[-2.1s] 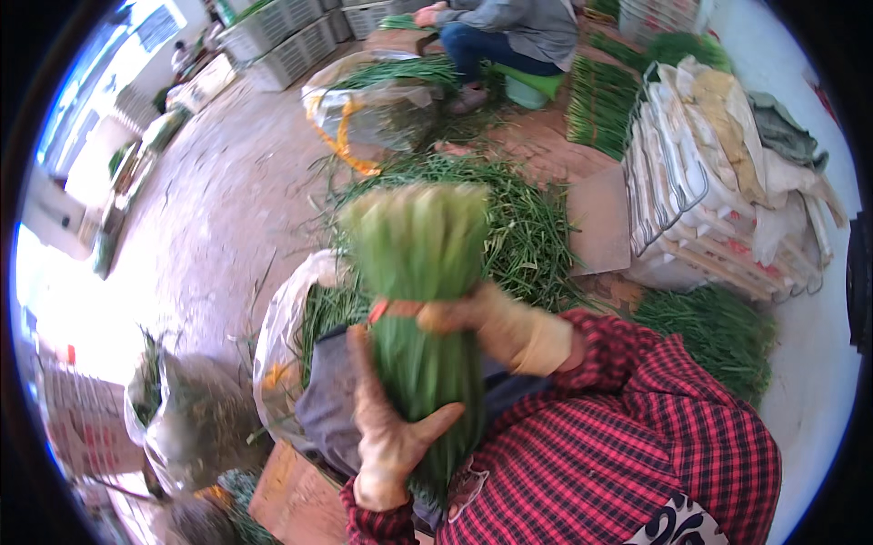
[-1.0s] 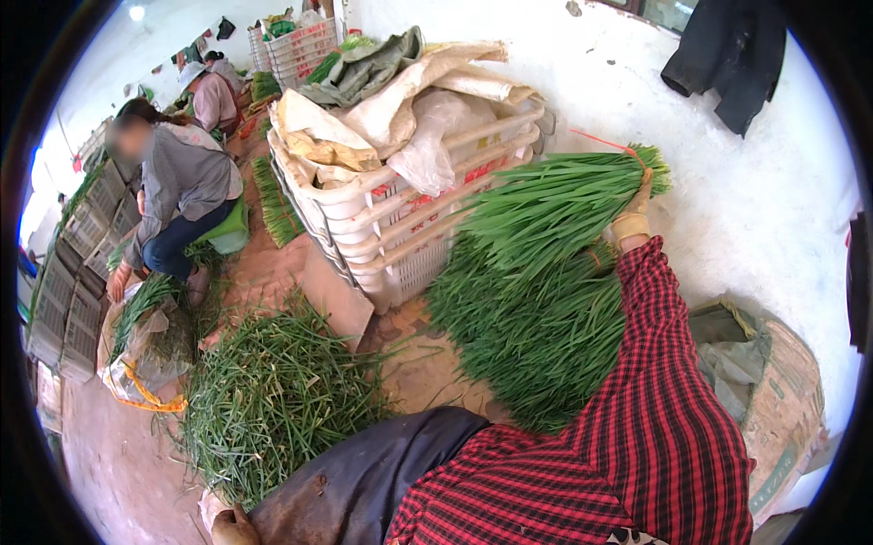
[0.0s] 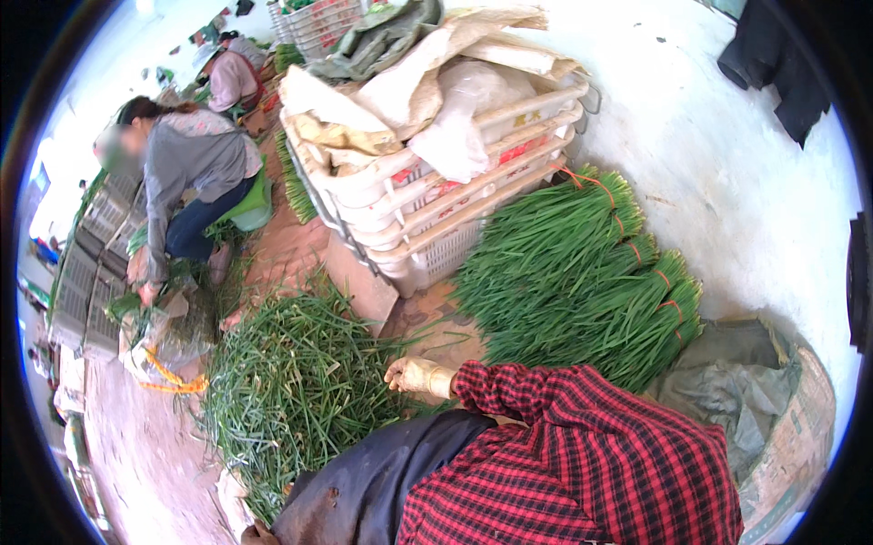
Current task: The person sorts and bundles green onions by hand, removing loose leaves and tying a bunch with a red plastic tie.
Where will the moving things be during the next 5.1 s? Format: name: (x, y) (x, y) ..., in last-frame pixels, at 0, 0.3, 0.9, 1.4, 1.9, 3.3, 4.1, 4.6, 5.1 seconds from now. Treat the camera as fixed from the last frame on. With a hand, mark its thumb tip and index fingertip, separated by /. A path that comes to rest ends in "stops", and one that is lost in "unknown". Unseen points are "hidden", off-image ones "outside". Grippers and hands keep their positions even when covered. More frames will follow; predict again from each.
red plastic tie: hidden hidden hidden hidden (519, 477) outside outside stops
left hand: (260, 513)/(254, 516) outside outside (537, 498)/(542, 486) (519, 493)/(524, 488) outside outside (375, 542)/(365, 532) outside
right hand: (391, 384)/(386, 382) (372, 415)/(367, 410) (319, 388)/(325, 381) (264, 393)/(270, 383) (270, 403)/(276, 391) (350, 423)/(356, 415) (276, 526)/(267, 521) (282, 396)/(273, 391) (306, 518)/(286, 536)

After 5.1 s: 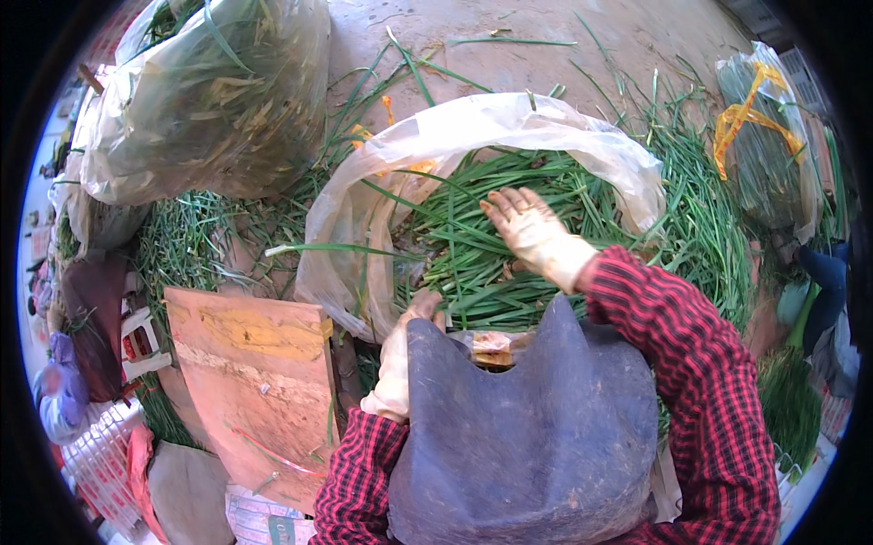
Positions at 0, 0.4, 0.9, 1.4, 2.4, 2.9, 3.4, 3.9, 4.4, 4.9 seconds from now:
loose bunch of green onions: (494, 245) (494, 245) (492, 257) (496, 181) (501, 249) (561, 228) hidden outside outside outside
left hand: (444, 323)/(438, 297) (431, 291)/(421, 285) (410, 292)/(396, 268) (415, 285)/(398, 253) (510, 285)/(493, 244) (569, 254)/(547, 183) unknown
right hand: (516, 256)/(487, 200) (499, 245)/(459, 181) (505, 266)/(485, 232) (515, 206)/(503, 151) (534, 272)/(505, 214) (558, 174)/(534, 135) unknown

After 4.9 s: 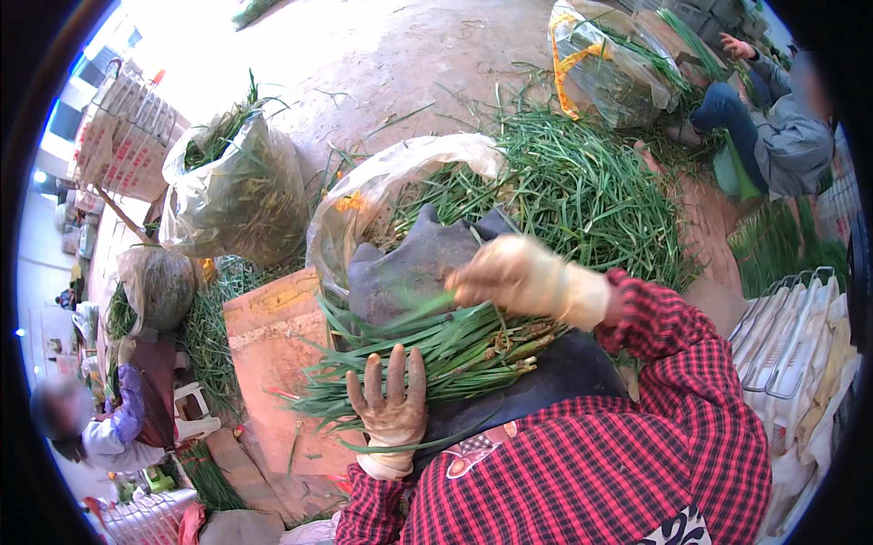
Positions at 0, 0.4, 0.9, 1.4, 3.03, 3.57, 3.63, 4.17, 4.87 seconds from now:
loose bunch of green onions: (430, 361) (440, 354) (438, 354) (445, 349) (455, 355) (456, 366) (458, 364) (461, 371) (465, 371)
left hand: (408, 381)/(413, 352) (413, 383)/(395, 331) (415, 386)/(396, 343) (421, 388)/(395, 351) (450, 408)/(397, 355) (445, 413)/(403, 358) stops
right hand: (465, 301)/(457, 288) (526, 302)/(531, 280) (478, 308)/(475, 271) (525, 279)/(522, 254) (535, 314)/(529, 299) (513, 323)/(520, 292) (512, 321)/(518, 300) (517, 338)/(503, 318) (494, 325)/(494, 308)

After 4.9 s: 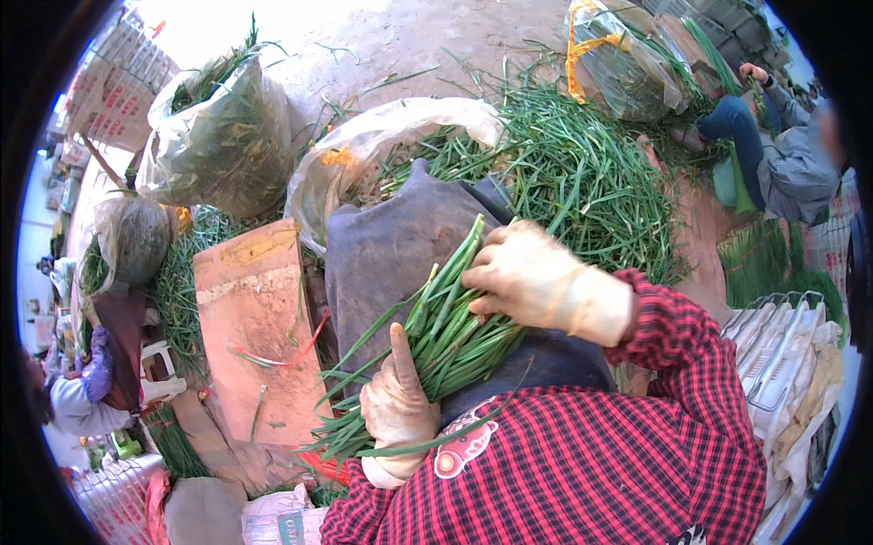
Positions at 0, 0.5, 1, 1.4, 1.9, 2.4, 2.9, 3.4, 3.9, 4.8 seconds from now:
loose bunch of green onions: (447, 343) (458, 334) (429, 354) (438, 348) (449, 347) (443, 356) (453, 345) (443, 353) (434, 351) (460, 330)
left hand: (423, 388)/(385, 327) (425, 385)/(393, 322) (433, 386)/(365, 338) (427, 408)/(424, 338) (432, 407)/(430, 340) (429, 405)/(425, 337) (432, 390)/(387, 337) (422, 394)/(378, 340) (430, 385)/(374, 337) (418, 398)/(395, 332)
right hand: (484, 296)/(485, 277) (592, 183)/(586, 173) (454, 302)/(465, 280) (466, 295)/(482, 275) (525, 196)/(533, 196) (433, 253)/(426, 253) (588, 173)/(590, 142) (420, 290)/(413, 288) (464, 331)/(455, 303) (619, 178)/(624, 165)

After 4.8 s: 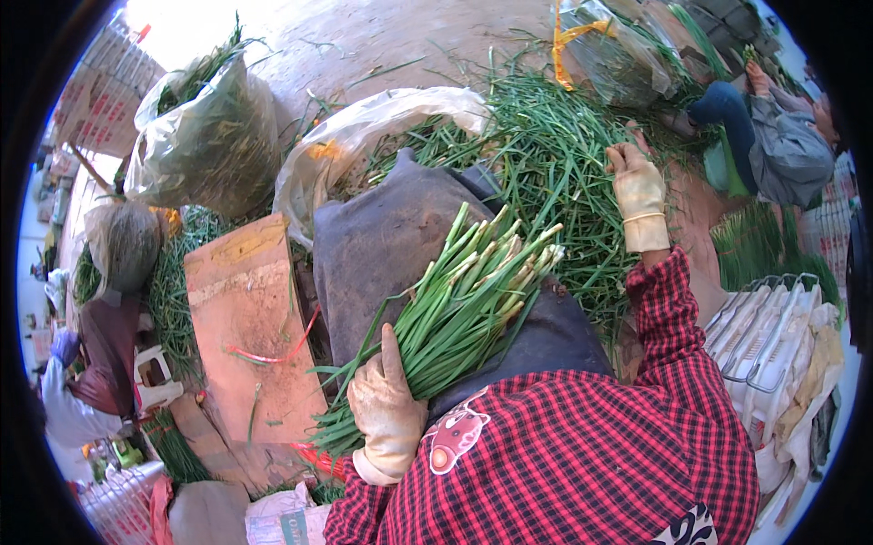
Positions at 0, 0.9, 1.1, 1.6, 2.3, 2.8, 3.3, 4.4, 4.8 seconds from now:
loose bunch of green onions: (447, 320) (424, 328) (437, 322) (440, 325) (453, 330) (446, 337) (439, 329) (429, 327) (424, 335)
left hand: (411, 392)/(381, 326) (405, 409)/(419, 387) (410, 411)/(421, 385) (431, 419)/(426, 384) (437, 419)/(422, 383) (439, 418)/(426, 383) (429, 415)/(430, 380) (417, 419)/(415, 385) (400, 440)/(401, 415)
right hand: (603, 159)/(606, 146) (570, 194)/(572, 172) (493, 245)/(493, 212) (492, 264)/(485, 241) (490, 228)/(481, 234) (551, 178)/(543, 154) (537, 177)/(531, 162) (595, 192)/(597, 185) (492, 287)/(493, 268)

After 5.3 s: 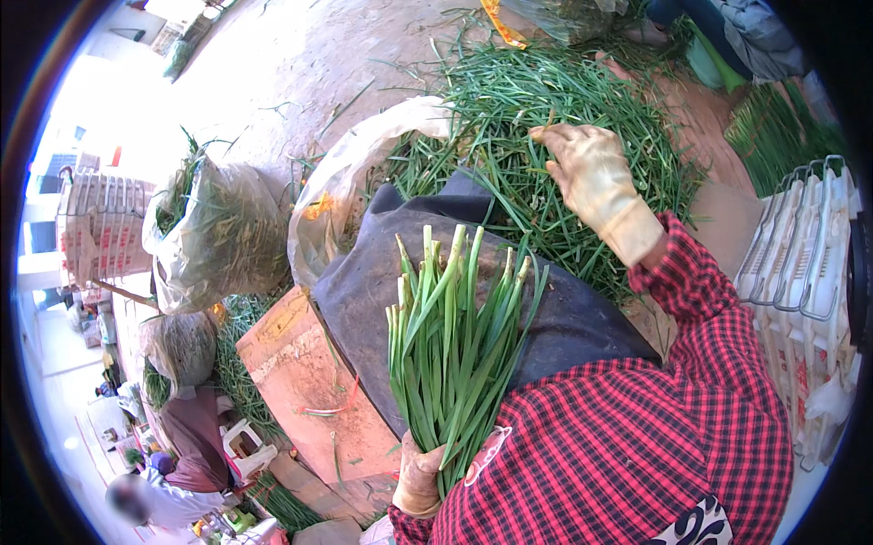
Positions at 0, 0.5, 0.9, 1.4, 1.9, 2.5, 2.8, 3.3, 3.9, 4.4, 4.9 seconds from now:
loose bunch of green onions: (450, 357) (452, 363) (451, 362) (450, 359) (452, 361) (448, 359) (451, 355) (448, 354) (408, 264) (398, 170) (430, 353)
left hand: (459, 453)/(466, 436) (439, 439)/(456, 411) (471, 441)/(451, 404) (465, 439)/(452, 403) (467, 439)/(451, 405) (457, 444)/(450, 404) (460, 442)/(453, 406) (463, 439)/(451, 406) (465, 346)/(383, 319) (458, 425)/(457, 366) (348, 408)/(359, 372)
right hand: (537, 163)/(530, 159) (473, 306)/(467, 270) (465, 320)/(456, 254) (469, 299)/(469, 279) (514, 176)/(516, 179) (515, 254)/(521, 254) (599, 178)/(597, 176) (593, 170)/(591, 157) (414, 367)/(395, 304) (452, 228)/(372, 192) (506, 368)/(429, 301)

